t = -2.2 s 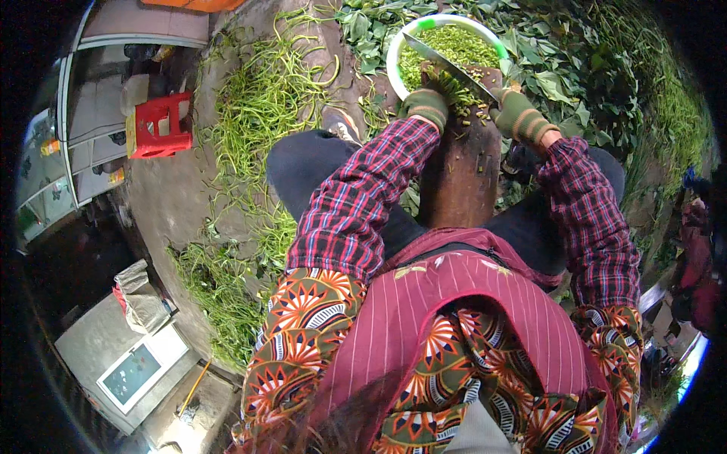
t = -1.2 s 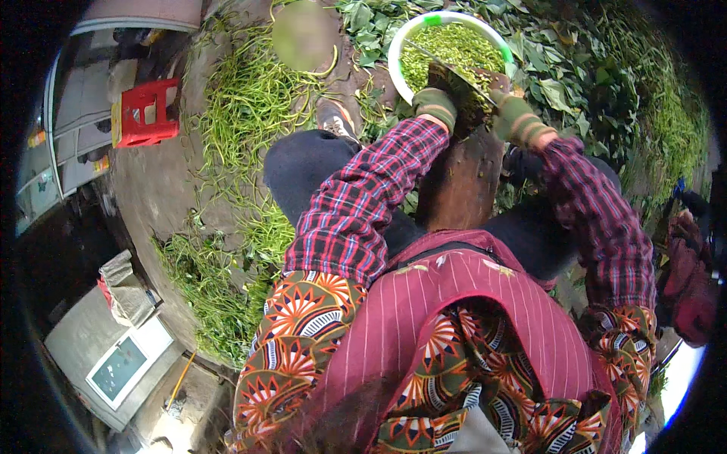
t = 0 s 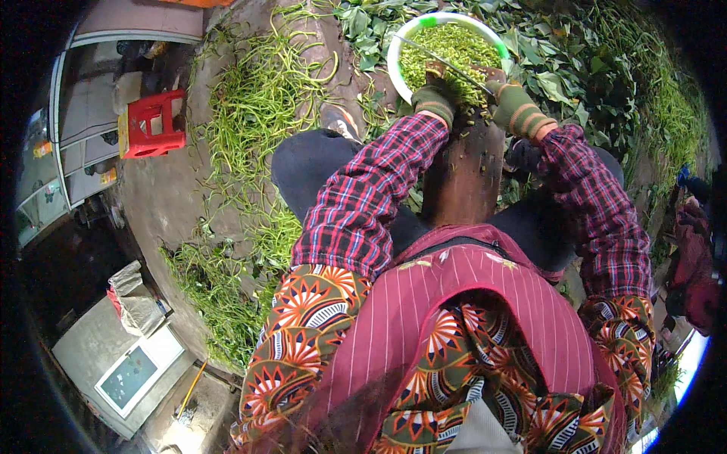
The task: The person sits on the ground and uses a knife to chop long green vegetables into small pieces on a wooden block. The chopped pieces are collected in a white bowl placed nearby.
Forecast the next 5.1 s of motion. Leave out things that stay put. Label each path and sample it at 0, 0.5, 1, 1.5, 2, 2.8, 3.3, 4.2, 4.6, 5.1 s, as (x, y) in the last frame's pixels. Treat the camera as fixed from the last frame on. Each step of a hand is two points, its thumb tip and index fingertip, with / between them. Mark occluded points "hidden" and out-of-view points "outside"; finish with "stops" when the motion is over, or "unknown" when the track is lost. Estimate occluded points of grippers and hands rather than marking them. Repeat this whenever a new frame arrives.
large kitchen cleaver: (450, 67) (453, 79) (451, 79) (447, 78) (455, 84) (447, 82) (449, 64) (452, 55) (456, 84) (447, 63)
bunch of long green vegetable stems: (453, 90) (457, 98) (455, 97) (458, 104) (456, 96) (459, 104) (451, 95) stops
right hand: (493, 105)/(489, 93) (498, 116)/(492, 103) (499, 116)/(492, 107) (485, 108)/(478, 95) (501, 123)/(494, 108) (485, 116)/(482, 103) (490, 101)/(485, 87) (489, 94)/(481, 77) (497, 125)/(492, 112) (486, 106)/(480, 91)

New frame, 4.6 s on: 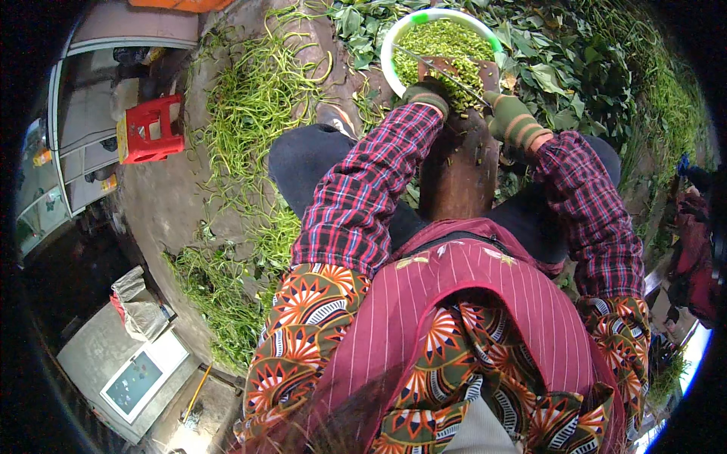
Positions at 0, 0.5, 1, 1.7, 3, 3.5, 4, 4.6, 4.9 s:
large kitchen cleaver: (449, 77) (439, 56) (443, 67) (446, 85) (431, 85) (437, 79) (439, 84) (444, 79) (444, 75)
bunch of long green vegetable stems: (449, 89) (448, 88) (456, 100) (451, 94) hidden hidden (455, 104) (452, 99) (451, 94)
right hand: (491, 116)/(486, 103) (480, 98)/(473, 83) (473, 102)/(469, 89) (478, 114)/(475, 104) (480, 119)/(474, 106) (481, 112)/(473, 98) (470, 104)/(462, 90) (487, 114)/(476, 99) (475, 101)/(473, 92)

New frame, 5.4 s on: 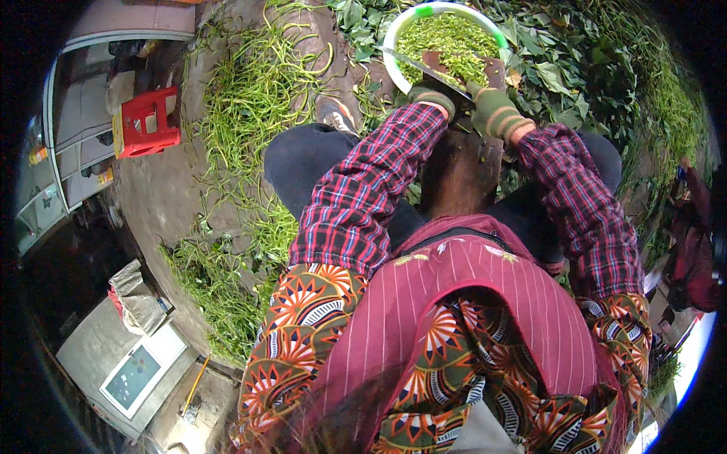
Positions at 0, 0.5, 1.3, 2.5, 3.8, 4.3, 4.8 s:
large kitchen cleaver: (436, 77) (456, 59) (455, 67) (454, 55) (435, 64) (434, 42) (444, 60)
bunch of long green vegetable stems: (455, 87) (456, 85) (460, 92) (461, 80) (446, 94) (444, 76) (454, 81)
left hand: (452, 100)/(449, 92) (450, 82)/(442, 74) (444, 105)/(439, 103) (450, 99)/(445, 97) (430, 102)/(425, 101) (442, 88)/(436, 86) (452, 94)/(448, 91)
right hand: (476, 111)/(473, 97) (499, 103)/(494, 88) (495, 106)/(489, 92) (490, 87)/(483, 70) (472, 89)/(472, 83) (474, 80)/(468, 65) (484, 88)/(481, 81)

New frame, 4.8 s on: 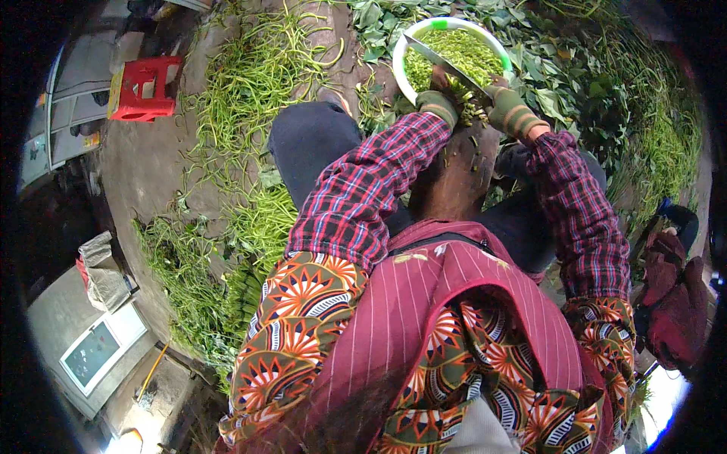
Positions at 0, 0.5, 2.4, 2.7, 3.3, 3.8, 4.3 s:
large kitchen cleaver: (453, 72) (457, 57) (465, 71) (455, 72) (461, 70) (453, 67) (465, 76)
bunch of long green vegetable stems: (457, 94) (455, 90) (467, 99) (466, 107) (463, 100) (462, 107) (462, 99)
right hand: (487, 104)/(484, 97) (490, 99)/(484, 86) (487, 112)/(485, 103) (477, 111)/(478, 103) (486, 114)/(484, 102) (474, 107)/(477, 101) (489, 119)/(491, 109)

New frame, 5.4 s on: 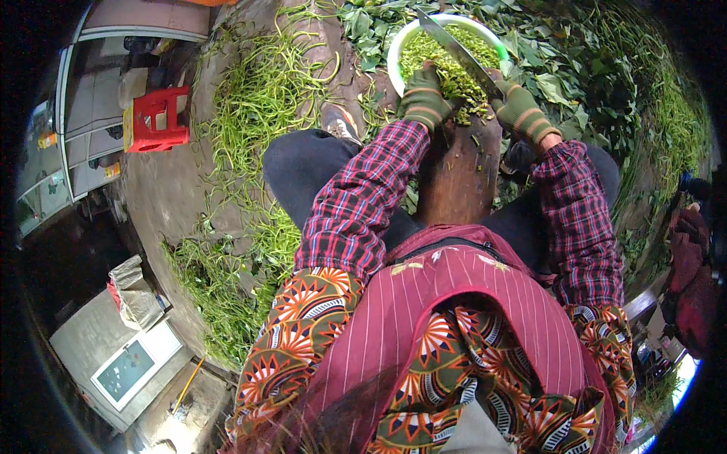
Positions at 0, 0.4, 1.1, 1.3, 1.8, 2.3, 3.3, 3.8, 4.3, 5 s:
large kitchen cleaver: (463, 57) (462, 59) (447, 64) (449, 75) (445, 84) (454, 87) (450, 82) (435, 83) stops
bunch of long green vegetable stems: (451, 93) (452, 92) (450, 94) (455, 96) (454, 102) (458, 107) (457, 103) (445, 104) stops
left hand: (458, 102)/(428, 65) (459, 97)/(437, 72) (454, 101)/(443, 79) (455, 100)/(445, 87) (457, 102)/(449, 89) (444, 116)/(442, 103) (452, 103)/(449, 82) (441, 118)/(431, 92) (450, 105)/(435, 94) (436, 118)/(429, 103)
right hand: (491, 101)/(490, 87) (491, 100)/(489, 88) (486, 109)/(485, 99) (487, 115)/(489, 106) (493, 120)/(487, 107) (484, 111)/(485, 103) (483, 113)/(482, 104) (471, 113)/(471, 105) (477, 119)/(472, 109) (471, 118)/(468, 109)

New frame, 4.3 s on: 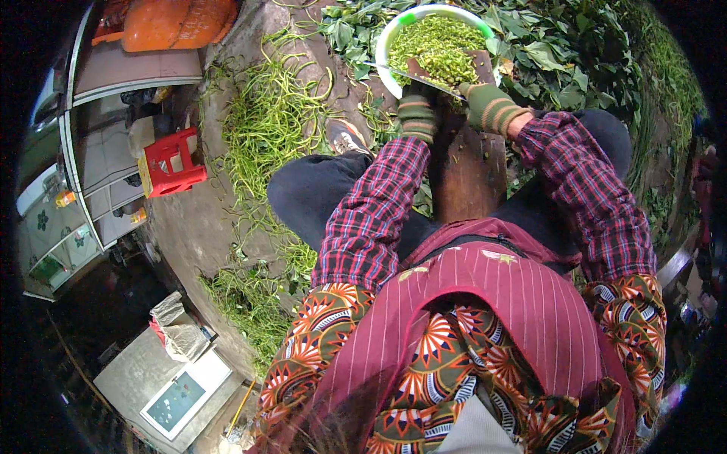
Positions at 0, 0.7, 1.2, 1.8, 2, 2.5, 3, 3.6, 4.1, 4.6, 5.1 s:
large kitchen cleaver: (425, 82) (425, 82) (432, 46) (428, 76) (436, 81) (426, 84) (427, 75) (426, 67) (429, 85) (430, 83) (441, 84)
bunch of long green vegetable stems: (445, 99) (443, 99) (445, 90) (447, 98) hidden hidden hidden (448, 95) (455, 105) stops
left hand: (446, 97)/(429, 88) (435, 113)/(425, 98) (440, 92)/(439, 85) (448, 92)/(474, 96) (445, 102)/(440, 88) (416, 92)/(404, 87) (439, 105)/(426, 89) (444, 107)/(439, 93) (446, 104)/(443, 98) (451, 108)/(446, 99) (452, 95)/(443, 87)
right hand: (473, 106)/(466, 97) (467, 106)/(462, 97) (480, 79)/(474, 68) (476, 102)/(471, 89) (478, 93)/(469, 83) (462, 101)/(461, 93) (470, 94)/(466, 85) (476, 93)/(467, 83) (485, 111)/(479, 98) (487, 107)/(474, 93) (497, 105)/(482, 93)

